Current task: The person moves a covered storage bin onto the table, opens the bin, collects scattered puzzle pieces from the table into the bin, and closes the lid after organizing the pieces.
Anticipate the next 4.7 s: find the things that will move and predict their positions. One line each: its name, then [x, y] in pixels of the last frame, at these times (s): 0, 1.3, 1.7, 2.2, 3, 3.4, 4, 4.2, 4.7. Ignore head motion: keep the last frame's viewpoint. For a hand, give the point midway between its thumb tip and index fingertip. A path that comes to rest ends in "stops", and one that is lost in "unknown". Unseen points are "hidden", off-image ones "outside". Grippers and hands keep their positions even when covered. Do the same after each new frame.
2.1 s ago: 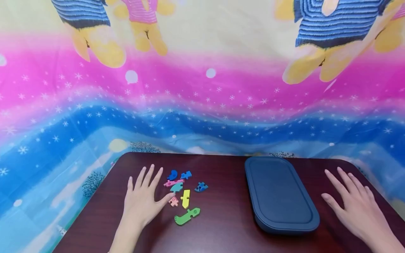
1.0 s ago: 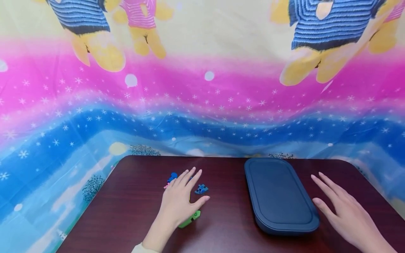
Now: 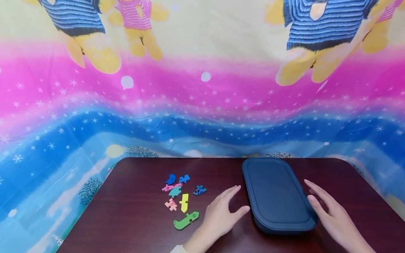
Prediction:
left hand: [248, 196] [260, 198] [260, 198] [259, 197] [248, 198] [249, 199] [258, 205] [258, 204] [259, 201]
right hand: [309, 188] [305, 195] [306, 195] [307, 195] [314, 195] [312, 200] [310, 204] stops

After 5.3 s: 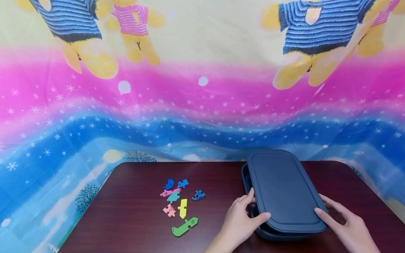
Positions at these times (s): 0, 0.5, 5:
dark blue bin lid: [286, 190] [298, 190] hidden
left hand: [264, 199] [276, 199] unknown
right hand: [321, 199] [338, 202] unknown

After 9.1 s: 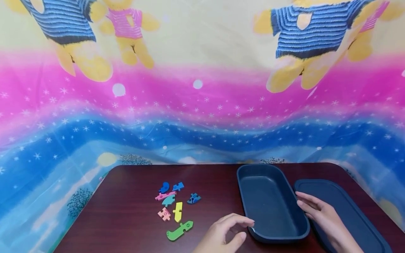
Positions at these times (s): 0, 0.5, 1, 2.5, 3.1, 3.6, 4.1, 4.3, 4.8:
long green puzzle piece: [180, 231] [180, 231] [180, 231] [181, 231] [181, 231] [181, 233] [182, 232] [184, 233] [190, 230]
left hand: [252, 229] [230, 230] [212, 232] [182, 237] [178, 240] [177, 240] [180, 239] [181, 239] [188, 235]

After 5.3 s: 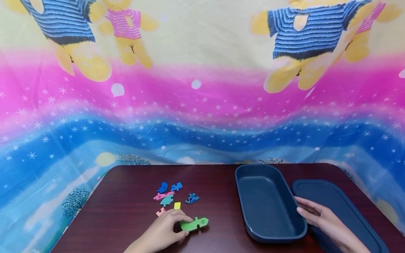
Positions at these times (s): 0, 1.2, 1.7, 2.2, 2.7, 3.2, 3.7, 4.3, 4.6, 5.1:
long green puzzle piece: [194, 224] [216, 213] [224, 210] [231, 209] [242, 210] [251, 212] [261, 214] [270, 216] [272, 216] [273, 219]
left hand: [193, 229] [214, 217] [222, 214] [230, 213] [240, 214] [249, 216] [258, 218] [267, 219] [269, 219] [270, 221]

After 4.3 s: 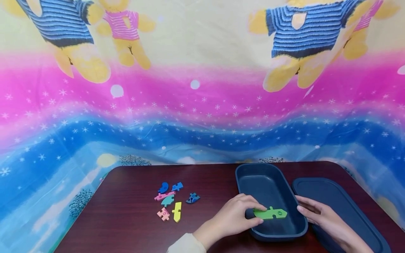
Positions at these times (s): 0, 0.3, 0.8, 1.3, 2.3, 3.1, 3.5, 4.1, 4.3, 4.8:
long green puzzle piece: [271, 214] [272, 215] [273, 217] [273, 220] [265, 226] stops
left hand: [268, 217] [269, 218] [271, 220] [273, 222] [270, 219] [255, 220] [242, 220] [222, 219] [215, 216] [202, 212]

